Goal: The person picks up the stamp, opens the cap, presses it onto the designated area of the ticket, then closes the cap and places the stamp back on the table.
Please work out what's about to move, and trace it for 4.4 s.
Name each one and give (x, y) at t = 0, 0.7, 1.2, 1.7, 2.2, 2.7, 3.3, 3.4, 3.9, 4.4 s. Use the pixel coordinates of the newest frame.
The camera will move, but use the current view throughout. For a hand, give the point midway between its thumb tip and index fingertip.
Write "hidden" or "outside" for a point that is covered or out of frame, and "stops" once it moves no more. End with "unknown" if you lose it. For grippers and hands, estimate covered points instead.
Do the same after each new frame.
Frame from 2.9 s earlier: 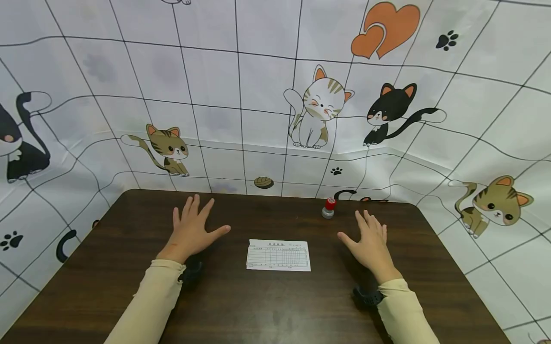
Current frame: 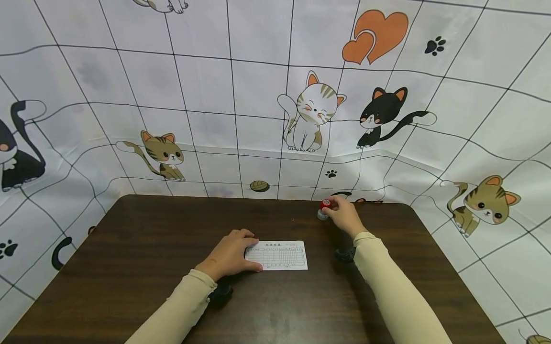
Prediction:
red and gray stamp: (325, 207) (326, 208) (328, 207) (331, 205) (330, 206) (326, 210) (317, 214) (315, 215) (305, 220) (294, 229)
round gray stamp cap: (322, 216) (324, 216) (325, 216) (324, 209) (322, 208) (317, 212) (308, 214) (305, 215) (294, 219) (281, 229)
left hand: (258, 253) (259, 249) (261, 247) (261, 247) (262, 247) (262, 248) (262, 248) (262, 247) (263, 232) (272, 227)
right hand: (321, 204) (323, 204) (325, 206) (329, 203) (331, 204) (327, 210) (318, 214) (317, 214) (306, 221) (294, 230)

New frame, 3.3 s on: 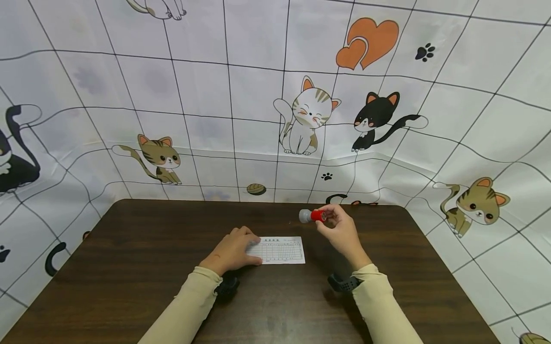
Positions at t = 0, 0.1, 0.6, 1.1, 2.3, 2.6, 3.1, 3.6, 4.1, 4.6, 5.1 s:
red and gray stamp: (313, 216) (312, 217) (302, 222) (291, 231) (282, 237) stops
round gray stamp cap: (304, 216) (301, 217) (291, 221) (278, 231) (269, 238) stops
left hand: (259, 250) (259, 250) (260, 234) (268, 229) (271, 239) stops
right hand: (315, 216) (313, 216) (303, 223) (290, 232) (280, 239) (281, 238) (280, 239) (280, 241) (281, 239) stops

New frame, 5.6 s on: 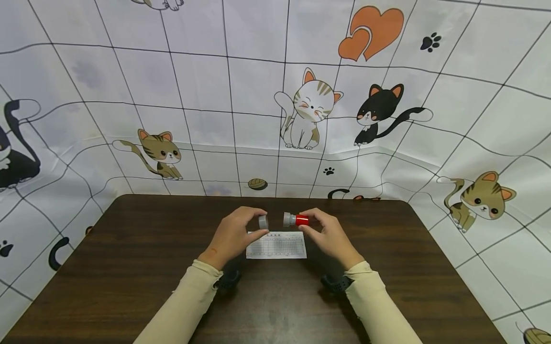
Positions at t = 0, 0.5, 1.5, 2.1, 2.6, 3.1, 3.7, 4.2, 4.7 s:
red and gray stamp: (296, 220) (304, 214) (314, 209) stops
round gray stamp cap: (263, 222) (259, 221) (242, 218) (232, 224) stops
left hand: (264, 223) (259, 222) (243, 217) (231, 225) (231, 228) (231, 229) (232, 224) (262, 243) (264, 248)
right hand: (296, 222) (304, 216) (313, 211) unknown

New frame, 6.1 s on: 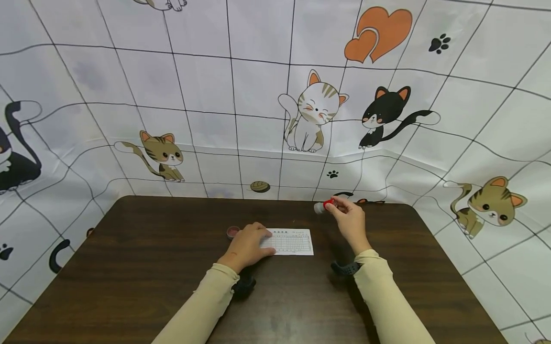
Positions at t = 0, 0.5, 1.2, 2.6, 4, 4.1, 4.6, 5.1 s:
red and gray stamp: (325, 206) (326, 209) (319, 212) (301, 229) (300, 235) stops
right hand: (325, 201) (328, 203) (319, 208) (299, 224) (296, 230) stops

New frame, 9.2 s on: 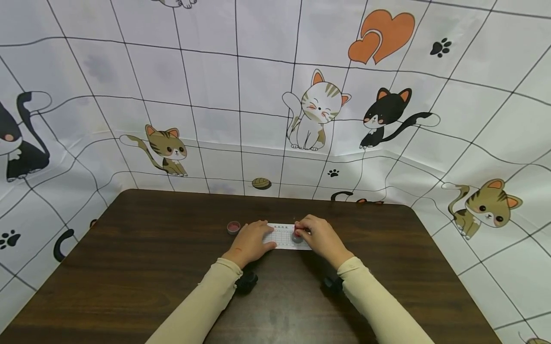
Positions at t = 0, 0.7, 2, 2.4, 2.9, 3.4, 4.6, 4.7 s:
red and gray stamp: (298, 233) (298, 234) (298, 233) (303, 221) (314, 212) (319, 215) stops
right hand: (292, 231) (292, 232) (293, 228) (300, 215) (316, 209) (321, 213) stops

